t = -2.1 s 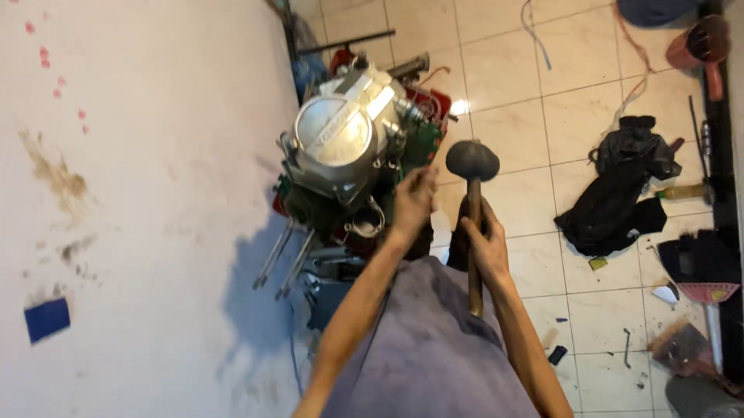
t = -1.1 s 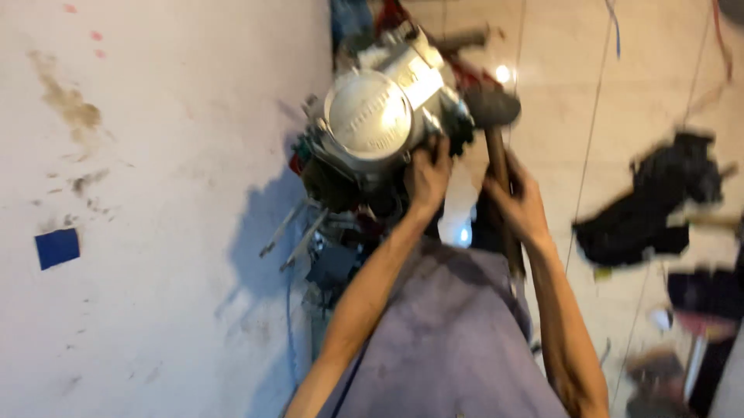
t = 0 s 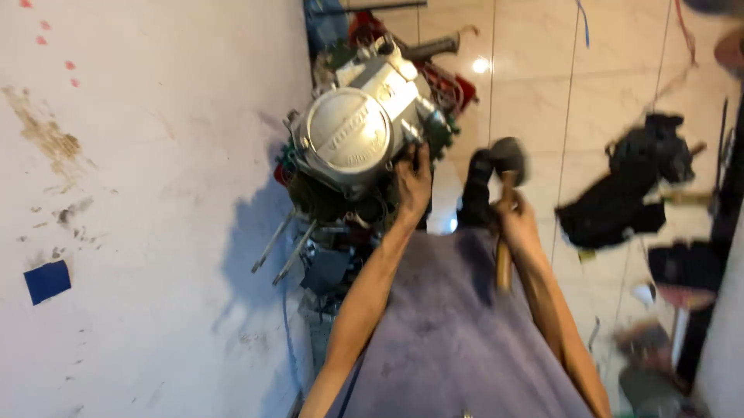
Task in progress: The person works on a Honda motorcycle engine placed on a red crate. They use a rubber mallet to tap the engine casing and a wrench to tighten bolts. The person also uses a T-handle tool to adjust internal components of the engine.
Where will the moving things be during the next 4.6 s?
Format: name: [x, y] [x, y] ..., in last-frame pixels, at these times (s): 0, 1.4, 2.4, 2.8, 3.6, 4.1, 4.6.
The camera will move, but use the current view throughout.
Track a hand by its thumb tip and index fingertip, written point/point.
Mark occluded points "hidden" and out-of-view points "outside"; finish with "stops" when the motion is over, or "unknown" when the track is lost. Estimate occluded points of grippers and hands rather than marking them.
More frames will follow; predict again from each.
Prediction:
black rubber mallet with wooden handle: [508, 192] [538, 207] [513, 181] [513, 150] [506, 189] [535, 181] [523, 190]
left hand: [412, 155]/[416, 145] [455, 184]/[457, 185] [354, 172]/[292, 108] [357, 175]/[296, 115] [338, 139]/[291, 125] [330, 141]/[289, 131] [340, 145]/[300, 133]
right hand: [500, 205]/[511, 188] [534, 229]/[532, 223] [500, 223]/[499, 203] [509, 218]/[507, 216] [529, 209]/[530, 213] [546, 204]/[551, 203] [539, 212]/[549, 215]

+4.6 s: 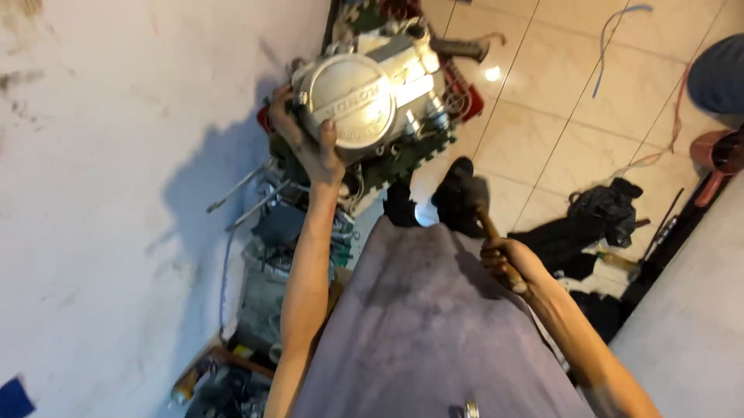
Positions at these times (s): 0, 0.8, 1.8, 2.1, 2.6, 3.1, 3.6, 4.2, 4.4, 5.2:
black rubber mallet with wooden handle: [484, 217] [505, 201] [508, 106] [558, 98] [560, 93] outside outside outside outside outside
left hand: [329, 119]/[292, 89] [315, 112]/[267, 86] [319, 119]/[284, 81] [320, 120]/[286, 86] [312, 111]/[283, 78] [318, 99]/[286, 72] [332, 71]/[286, 84] [312, 78]/[291, 100] [318, 75]/[257, 81] [309, 80]/[257, 88]
right hand: [490, 242]/[497, 247] [503, 240]/[499, 239] [498, 171]/[503, 167] [514, 144]/[521, 148] [529, 166]/[539, 165] outside outside outside outside outside

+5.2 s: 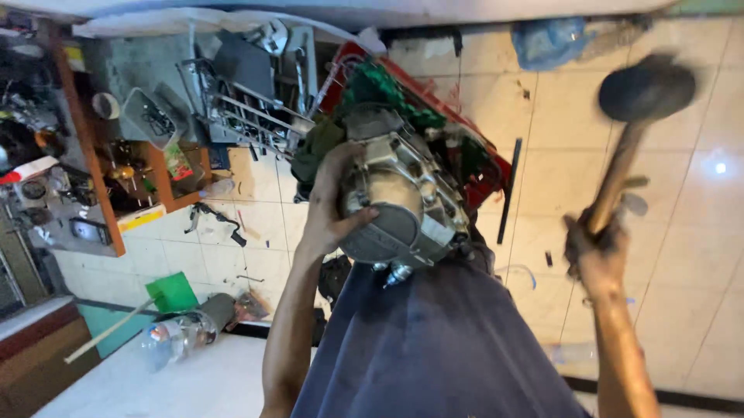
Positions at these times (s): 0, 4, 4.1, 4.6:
black rubber mallet with wooden handle: [630, 134] hidden [506, 208] [485, 162]
silver open-ended wrench: hidden [223, 128] [206, 111] [302, 115]
left hand: [378, 209]/[356, 145] [214, 140]/[218, 142] [194, 126]/[199, 125] [273, 120]/[277, 105]
right hand: [567, 218]/[583, 223] [481, 286]/[464, 301] [459, 267]/[452, 276] [418, 231]/[427, 234]

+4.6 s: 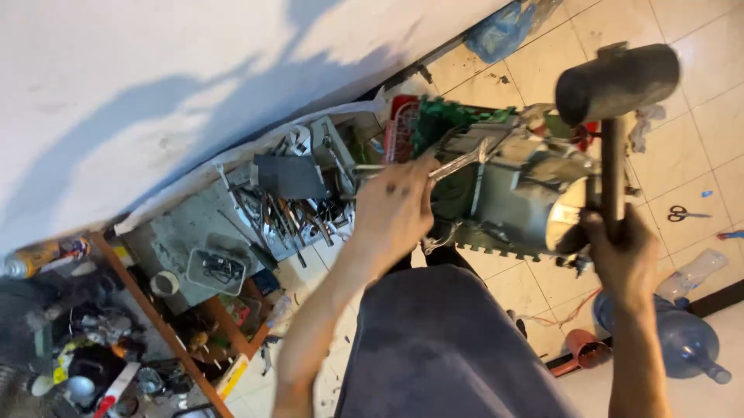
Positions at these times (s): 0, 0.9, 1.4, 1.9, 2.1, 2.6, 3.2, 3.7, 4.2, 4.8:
black rubber mallet with wooden handle: [614, 122] [616, 127] [612, 128] [624, 127] [624, 125] [628, 127] [646, 120] [640, 121] [631, 120] [655, 127]
silver open-ended wrench: [453, 166] [501, 87] [512, 95] [531, 98] [527, 96] [518, 100] [523, 107] [524, 108] [522, 105] [505, 114]
left hand: [425, 187]/[425, 171] [528, 52]/[517, 49] [545, 78]/[524, 66] [547, 88]/[539, 72] [550, 81]/[536, 59] [541, 87]/[540, 57] [546, 95]/[541, 85] [548, 99]/[532, 98] [531, 116]/[520, 116] [511, 113]/[505, 121]
right hand: [588, 216]/[590, 217] [589, 210]/[594, 206] [588, 210]/[592, 210] [594, 207]/[596, 208] [594, 207]/[596, 210] [597, 205]/[598, 209] [604, 203]/[603, 212] [604, 202]/[604, 216] [653, 180]/[672, 178] [617, 129]/[613, 127]

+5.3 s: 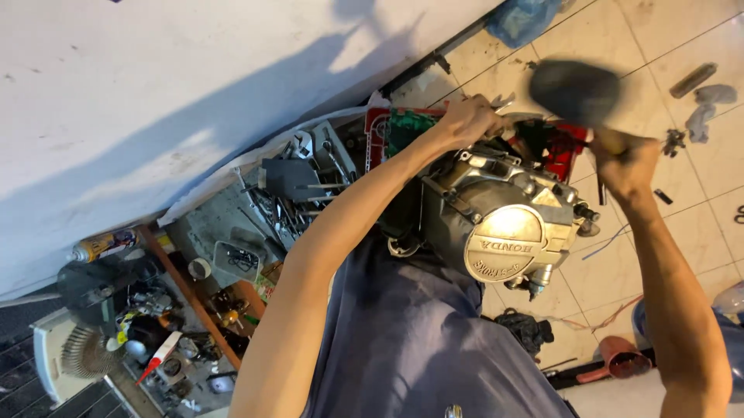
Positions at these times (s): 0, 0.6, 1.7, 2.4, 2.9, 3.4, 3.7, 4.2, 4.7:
black rubber mallet with wooden handle: [591, 113] [588, 129] [664, 135] [592, 143] [654, 169] [605, 133] [654, 144] [670, 216] [633, 232]
silver open-ended wrench: [487, 115] [486, 111] [482, 122] [480, 115] [491, 117] [489, 111] [488, 122] [474, 80] [402, 190]
left hand: [496, 115]/[487, 125] [490, 122]/[467, 135] [484, 139]/[475, 144] [492, 132]/[482, 141] [496, 141]/[481, 144] [496, 120]/[479, 139] [492, 124]/[478, 145] [474, 92]/[473, 107] [383, 198]/[397, 186]
right hand: [610, 135]/[615, 158] [607, 146]/[607, 160] [620, 155]/[622, 171] [589, 154]/[593, 161] [602, 187]/[599, 171] [609, 169]/[611, 178] [637, 172]/[642, 192] [609, 257]/[612, 283] [567, 271]/[565, 297]

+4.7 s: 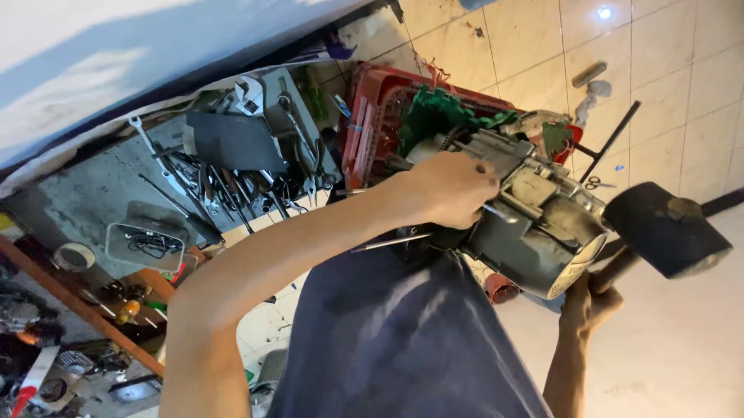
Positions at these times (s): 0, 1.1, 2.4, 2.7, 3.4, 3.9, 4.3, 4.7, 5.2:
black rubber mallet with wooden handle: [645, 244] [630, 298] [587, 311] [608, 291] [570, 287] [576, 293] [566, 297] [533, 284] [557, 308]
silver open-ended wrench: [488, 207] [485, 193] [474, 196] [481, 200] [564, 246] [560, 256] [544, 256] [543, 266] [546, 274]
left hand: [465, 215]/[475, 198] [492, 207]/[499, 187] [471, 191]/[484, 180] [473, 197]/[494, 185] [552, 278]/[583, 219] [531, 292]/[583, 239] [520, 287]/[570, 233] [524, 293]/[574, 234] [534, 298]/[569, 249]
right hand: [581, 271]/[576, 292] [564, 280]/[561, 296] [537, 285]/[540, 297] [549, 277]/[549, 287] [520, 317]/[522, 315] [524, 321]/[528, 324] [536, 321]/[540, 325] [507, 326]/[511, 332] [508, 329]/[514, 335]

